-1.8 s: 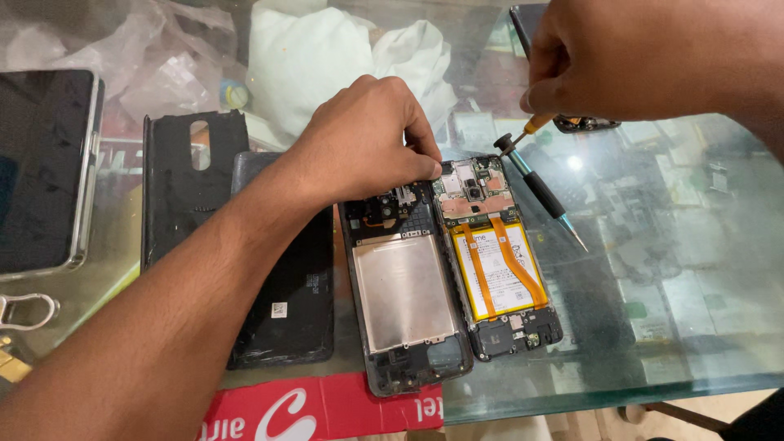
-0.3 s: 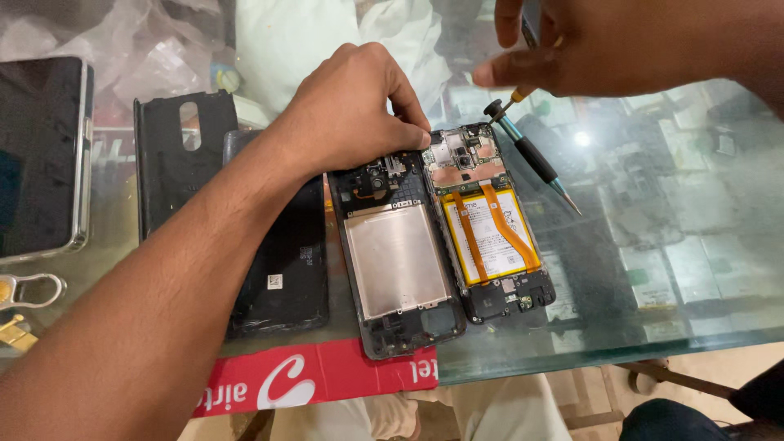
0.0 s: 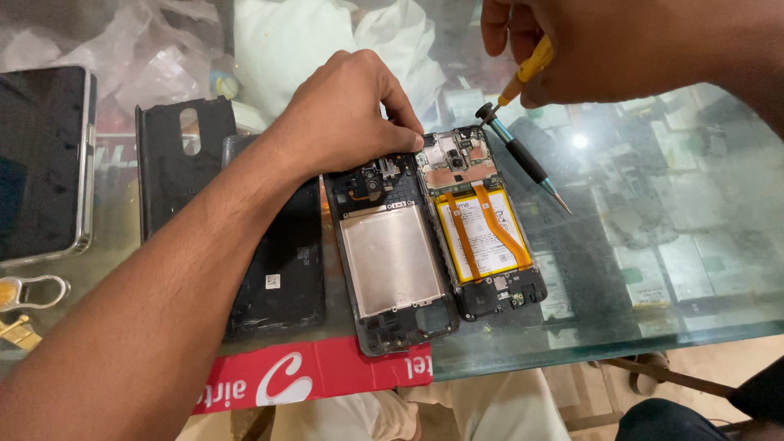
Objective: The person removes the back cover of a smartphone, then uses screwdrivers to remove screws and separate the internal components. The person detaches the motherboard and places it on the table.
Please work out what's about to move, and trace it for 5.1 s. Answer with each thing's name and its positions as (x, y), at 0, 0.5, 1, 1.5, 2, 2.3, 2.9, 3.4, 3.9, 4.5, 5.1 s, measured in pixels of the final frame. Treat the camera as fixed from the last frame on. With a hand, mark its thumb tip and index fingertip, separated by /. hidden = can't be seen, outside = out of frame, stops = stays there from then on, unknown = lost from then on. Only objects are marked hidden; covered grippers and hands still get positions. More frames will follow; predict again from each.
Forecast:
yellow screwdriver: (524, 74) (529, 63) (529, 60) (519, 90) (513, 89) (513, 89) (510, 91) (594, 49) (581, 110) (569, 164) (569, 164)
black and teal screwdriver: (522, 156) (522, 156) (522, 156) (522, 156) (522, 156) (522, 156) (522, 156) (522, 156) (514, 149) (565, 74) (554, 81)
right hand: (502, 103)/(491, 41) (495, 96)/(499, 40) (493, 94)/(501, 40) (528, 64)/(530, 66) (511, 65)/(516, 61) (535, 51)/(526, 49) (508, 82)/(515, 62) (560, 70)/(567, 46) (521, 164)/(542, 153) (571, 74)/(562, 71) (554, 81)/(548, 80)

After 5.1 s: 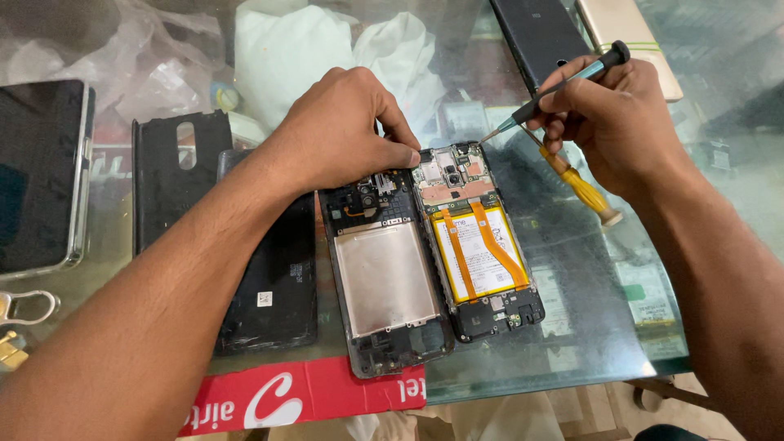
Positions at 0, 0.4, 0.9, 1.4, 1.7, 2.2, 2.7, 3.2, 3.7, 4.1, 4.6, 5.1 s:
black and teal screwdriver: (554, 94) (554, 92) (555, 89) (528, 92) (525, 93) (562, 62) (555, 75) (541, 85) (552, 84) (549, 85) (559, 85) (563, 83)
left hand: (409, 157)/(409, 144) (408, 157)/(408, 145) (409, 156)/(409, 145) (431, 149)/(433, 113) (433, 146)/(433, 132) (306, 99)/(305, 87) (296, 79)/(293, 70) (262, 304)/(262, 290) (261, 292)/(263, 284) (259, 294)/(262, 283) (320, 249)/(320, 224) (433, 136)/(457, 133)
right hand: (553, 94)/(547, 94) (555, 93)/(549, 93) (558, 93)/(550, 89) (528, 101)/(524, 91) (523, 102)/(520, 89) (563, 73)/(564, 69) (560, 82)/(564, 70) (530, 71)/(542, 84) (559, 91)/(566, 87) (555, 93)/(561, 90) (559, 95)/(562, 92) (573, 91)/(563, 82)

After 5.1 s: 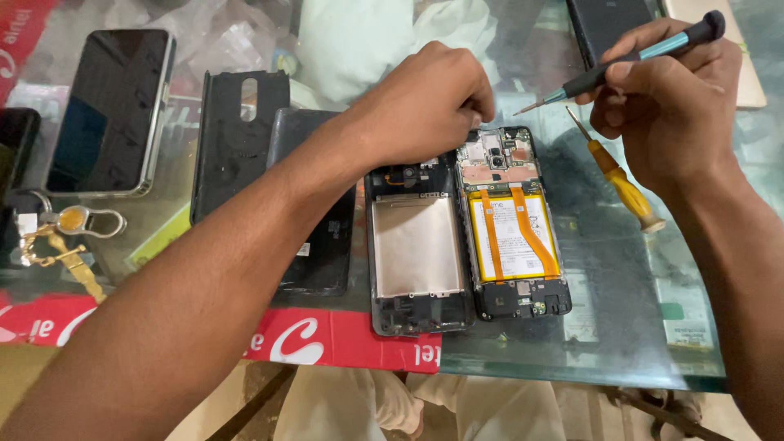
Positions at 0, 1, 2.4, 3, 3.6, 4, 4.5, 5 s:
black and teal screwdriver: (620, 65) (600, 51) (540, 53) (526, 58) (526, 61) (526, 68) (514, 85) (509, 97)
left hand: (475, 107)/(499, 108) (447, 123)/(483, 114) (467, 147)/(486, 120) (452, 128)/(473, 81) (453, 128)/(473, 85) (456, 131)/(472, 91) (444, 130)/(470, 92) (444, 135)/(478, 95)
right hand: (629, 74)/(620, 64) (610, 50)/(607, 41) (543, 62)/outside (518, 79)/outside (517, 79)/(581, 4) (524, 81)/(587, 24) (522, 92)/(553, 65) (515, 95)/(519, 86)

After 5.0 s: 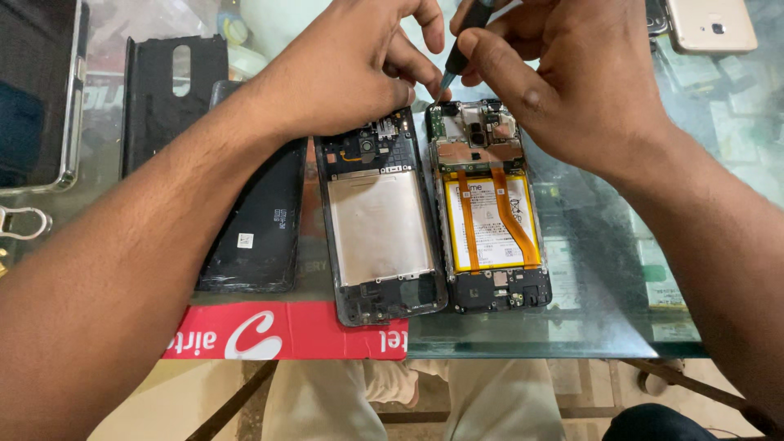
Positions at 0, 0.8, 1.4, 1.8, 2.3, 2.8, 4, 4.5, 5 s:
black and teal screwdriver: (466, 39) (471, 19) (468, 54) (463, 54) (471, 31) (474, 48) (486, 35) (489, 29) (548, 17)
left hand: (399, 92)/(433, 41) (412, 95)/(444, 25) (436, 98)/(443, 29) (423, 86)/(440, 33) (423, 83)/(444, 30) (422, 86)/(442, 29) (420, 87)/(447, 33) (418, 87)/(447, 36) (425, 103)/(445, 83)
right hand: (472, 35)/(477, 24) (456, 41)/(488, 11) (449, 59)/(465, 30) (453, 54)/(465, 23) (445, 57)/(446, 19) (446, 88)/(436, 31) (452, 59)/(459, 6) (459, 48)/outside (546, 23)/(557, 17)

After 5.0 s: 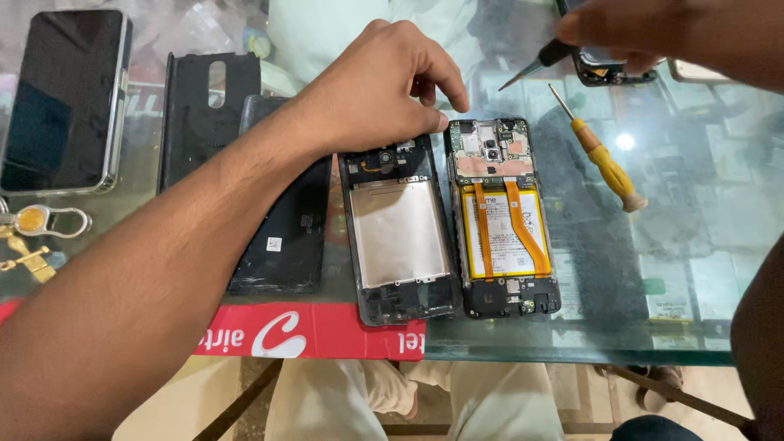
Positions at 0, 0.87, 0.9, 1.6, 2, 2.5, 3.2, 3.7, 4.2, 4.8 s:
black and teal screwdriver: (560, 48) (591, 42) (590, 42) (577, 38) (578, 40) (581, 37) (579, 39) (579, 38) (551, 79) (538, 100)
left hand: (448, 121)/(466, 104) (462, 126)/(470, 116) (462, 126)/(470, 116) (456, 120)/(462, 111) (457, 124)/(464, 114) (460, 129)/(467, 112) (471, 125)/(469, 114) (483, 116)/(480, 113) (490, 116)/(491, 113) (487, 116)/(478, 116)
right hand: (559, 53)/(567, 48) (605, 22)/(614, 39) (603, 20)/(613, 37) (583, 16)/(594, 32) (582, 18)/(595, 36) (577, 36)/(588, 21) (570, 35)/(582, 23) (571, 39)/(583, 23) (522, 101)/(515, 79) (509, 152)/(509, 122)

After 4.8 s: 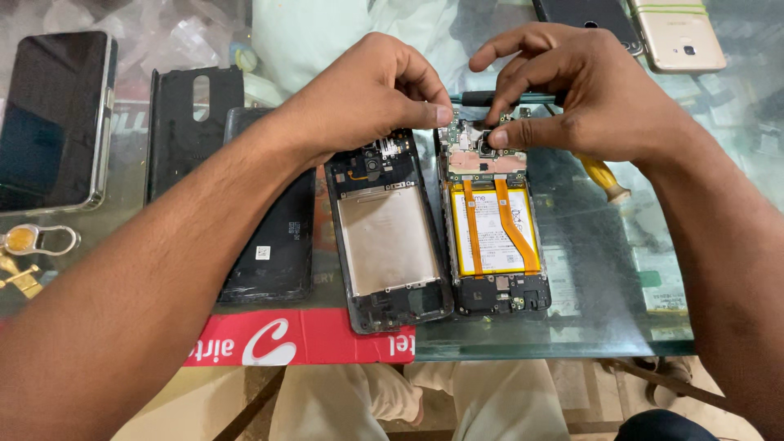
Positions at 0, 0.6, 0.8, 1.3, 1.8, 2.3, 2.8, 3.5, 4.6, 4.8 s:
black and teal screwdriver: (521, 98) (520, 100) (519, 99) (519, 99) (518, 99) (518, 99) (500, 107) (494, 113) (500, 126) (497, 128)
phone motherboard: (488, 146) (487, 146) (486, 146) (486, 145) (483, 146) (483, 145) (484, 150) (484, 155) (500, 156) (500, 155)
left hand: (469, 116)/(461, 116) (458, 127)/(454, 123) (458, 125)/(454, 122) (463, 109)/(450, 110) (447, 106)/(439, 106) (441, 88)/(432, 94) (309, 80)/(301, 57) (235, 244)/(236, 233) (497, 129)/(501, 92) (494, 132)/(497, 104)
right hand: (495, 151)/(493, 121) (495, 151)/(491, 121) (495, 151)/(493, 120) (494, 149)/(490, 119) (493, 151)/(490, 120) (488, 148)/(485, 118) (487, 151)/(478, 126) (482, 149)/(471, 126) (505, 131)/(497, 120) (508, 130)/(494, 121)

